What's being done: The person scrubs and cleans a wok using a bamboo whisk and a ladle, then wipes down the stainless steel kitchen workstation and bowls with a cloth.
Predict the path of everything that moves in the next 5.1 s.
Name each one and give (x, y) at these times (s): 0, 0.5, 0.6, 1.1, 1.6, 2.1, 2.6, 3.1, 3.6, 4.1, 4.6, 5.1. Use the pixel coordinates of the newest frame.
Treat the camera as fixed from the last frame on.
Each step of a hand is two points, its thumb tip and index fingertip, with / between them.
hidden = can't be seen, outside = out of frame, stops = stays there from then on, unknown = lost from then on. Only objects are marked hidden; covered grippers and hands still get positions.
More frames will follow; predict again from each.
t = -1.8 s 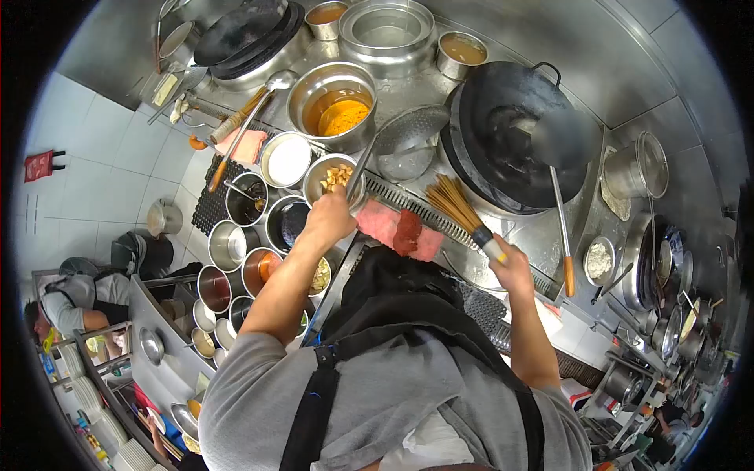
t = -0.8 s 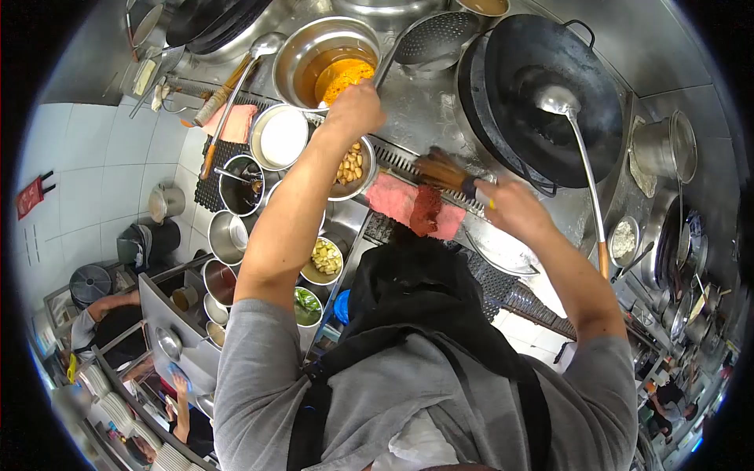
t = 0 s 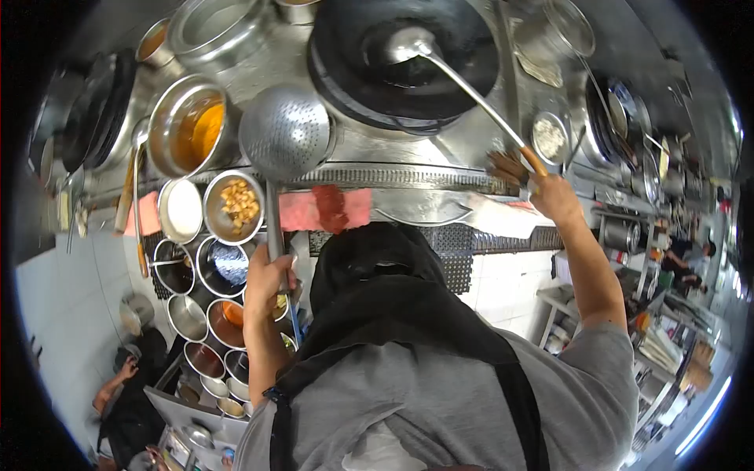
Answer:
perforated steel skimmer: (283, 144) (301, 145) stops
bamboo wok brush: (514, 171) (528, 187) (526, 166) (543, 174) (520, 148) (565, 217) (599, 163) (584, 178) (581, 201) (571, 170) (546, 196) (523, 194)
steel ladle with wooden handle: (471, 94) (471, 94) (471, 94) (477, 100) (441, 108) (453, 104) (453, 104) (453, 104) (453, 104) (450, 117) (471, 61) (525, 52)
steel bowl of white chopped food: (549, 138) (549, 138) (549, 138) (549, 138) (549, 138) (549, 138) (530, 139) (552, 128) (556, 128) stops
left hand: (288, 257)/(284, 251) (278, 262)/(266, 245) (278, 244)/(262, 228) (517, 171)/(534, 149) (487, 179)/(497, 168) (545, 129)/(541, 121) (516, 126)/(508, 119) (525, 128)/(524, 123) (545, 125)/(539, 118) (483, 199)/(490, 182) (545, 83)/(560, 71) (656, 163)/(695, 156)
right hand: (537, 196)/(533, 177) (552, 209)/(552, 190) (547, 196)/(550, 178) (560, 201)/(558, 187) (540, 184)/(537, 164) (583, 256)/(580, 243) (605, 200)/(609, 189) (600, 208)/(601, 192) (591, 242)/(597, 226) (581, 209)/(585, 194) (567, 215)/(564, 203) (528, 226)/(521, 226)

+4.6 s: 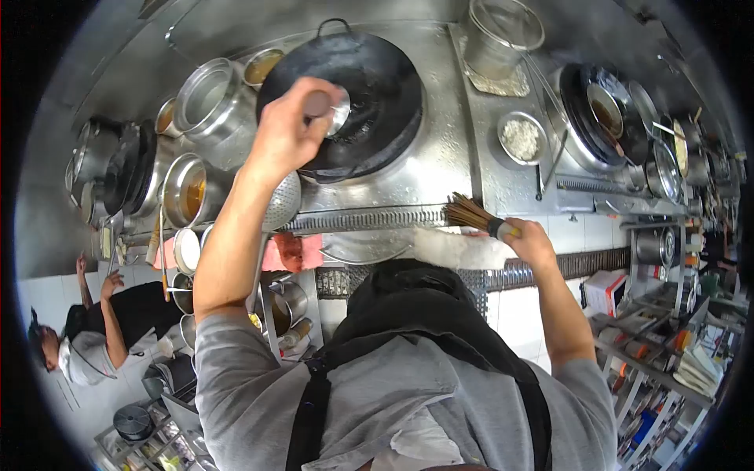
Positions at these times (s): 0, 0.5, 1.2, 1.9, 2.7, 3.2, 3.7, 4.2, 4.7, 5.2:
bamboo wok brush: (479, 218) (437, 237) (453, 223) (436, 197) hidden hidden hidden (311, 238) (309, 234) (454, 214)
steel ladle with wooden handle: (329, 111) (255, 116) (398, 196) (544, 152) (485, 123) (463, 115) (434, 104) (431, 111) (442, 104) (306, 261)
left hand: (329, 112)/(332, 95) (181, 183)/(150, 173) (395, 202)/(396, 187) (522, 170)/(530, 152) (463, 158)/(464, 142) (433, 169)/(431, 144) (406, 156)/(417, 130) (401, 156)/(398, 125) (413, 144)/(406, 114) (262, 297)/(273, 286)
right hand: (507, 236)/(507, 222) (474, 254)/(469, 256) (503, 249)/(496, 229) (477, 217)/(480, 219) (458, 212)/(446, 194) (455, 206)/(455, 199) (420, 212)/(411, 198) (407, 225)/(412, 222) (395, 213)/(402, 215) (483, 233)/(483, 235)

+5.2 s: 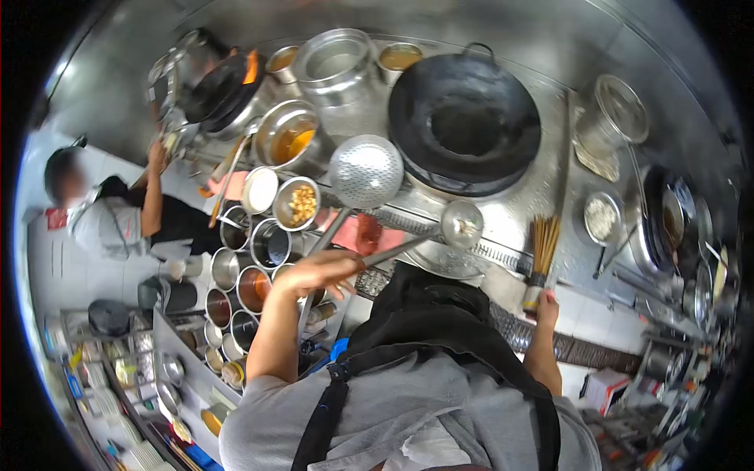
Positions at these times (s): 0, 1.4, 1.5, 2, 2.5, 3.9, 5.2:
steel ladle with wooden handle: (397, 250) (621, 408) (624, 403) (625, 404) (600, 456) outside outside
left hand: (352, 265)/(359, 259) (580, 424)/(584, 414) (590, 420)/(594, 409) (616, 400)/(616, 395) (615, 438)/(614, 436) outside outside
right hand: (543, 289)/(541, 291) (572, 405)/(569, 406) (578, 411)/(574, 411) (546, 463)/(543, 461) (521, 448)/(515, 447) outside outside

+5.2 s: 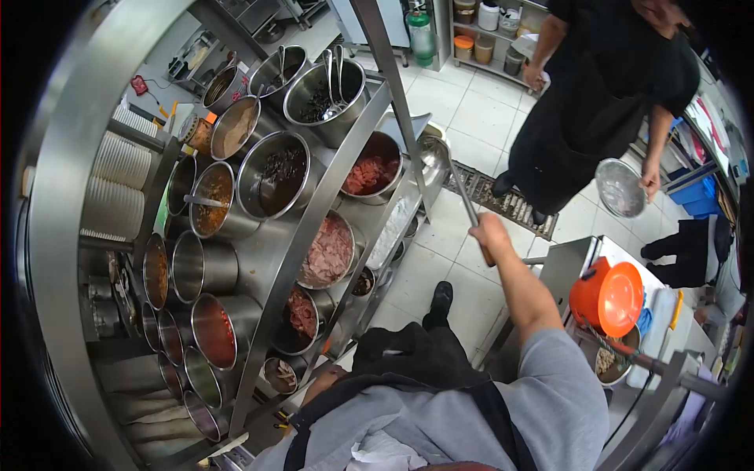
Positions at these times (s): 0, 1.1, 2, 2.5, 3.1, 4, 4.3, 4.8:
steel ladle with wooden handle: (461, 191) (450, 306) outside outside outside outside stops
left hand: (342, 377)/(346, 367) (333, 398)/(336, 390) (343, 408)/(343, 403) (424, 468)/(431, 462) (409, 462)/(417, 454) (439, 457)/(445, 449) (457, 465)/(466, 457) (462, 464)/(463, 458)
right hand: (470, 231)/(478, 226) (437, 335)/(440, 332) outside outside outside outside outside outside

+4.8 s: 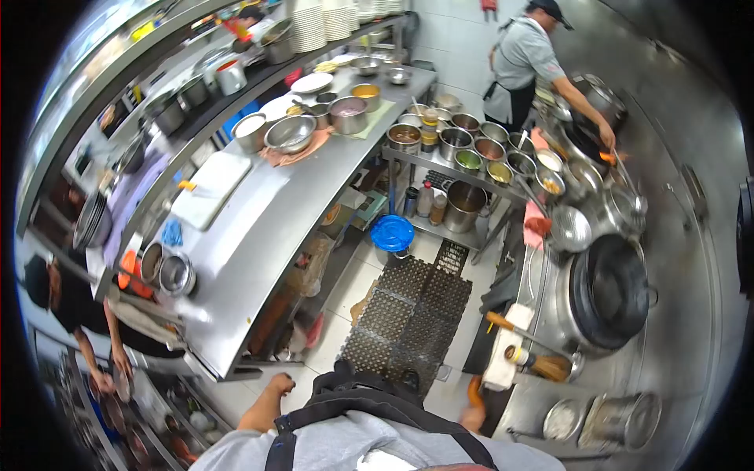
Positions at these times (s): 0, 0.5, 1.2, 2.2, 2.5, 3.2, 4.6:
blue cloth: (172, 232) (172, 232) (172, 232) (172, 232) hidden hidden (211, 240)
left hand: (292, 385)/(293, 384) (324, 405)/(322, 401) (284, 366)/(281, 360) (220, 293)/(229, 281) (225, 265)/(229, 260) (191, 232)/(188, 233) (210, 247)/(206, 249)
right hand: (466, 398)/(470, 402) (429, 330)/(431, 322) (404, 326)/(408, 320) (305, 238)/(308, 233) (219, 170)/(219, 166) (194, 121)/(199, 118) (274, 82)/(277, 76)

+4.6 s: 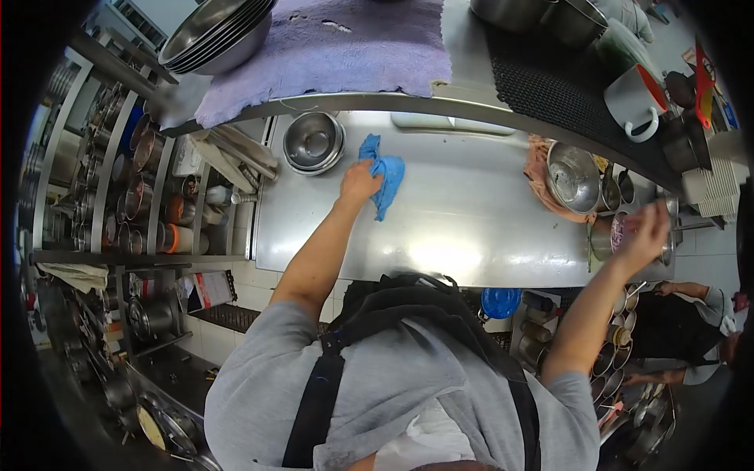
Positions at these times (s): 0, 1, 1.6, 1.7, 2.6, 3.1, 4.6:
blue cloth: (384, 174) (414, 161) (430, 164) (445, 171) (482, 158) (436, 137) (346, 192)
left hand: (376, 173)/(371, 164) (435, 117)/(432, 105) (414, 133)/(410, 119) (425, 171)/(422, 153) (465, 172)/(462, 163) (407, 125)/(407, 110) (355, 194)/(358, 179)
right hand: (650, 207)/(658, 201) (456, 156)/(468, 140) (467, 139)/(469, 137) (472, 135)/(473, 134) (512, 119)/(515, 113) (499, 119)/(498, 124) (368, 162)/(371, 155)

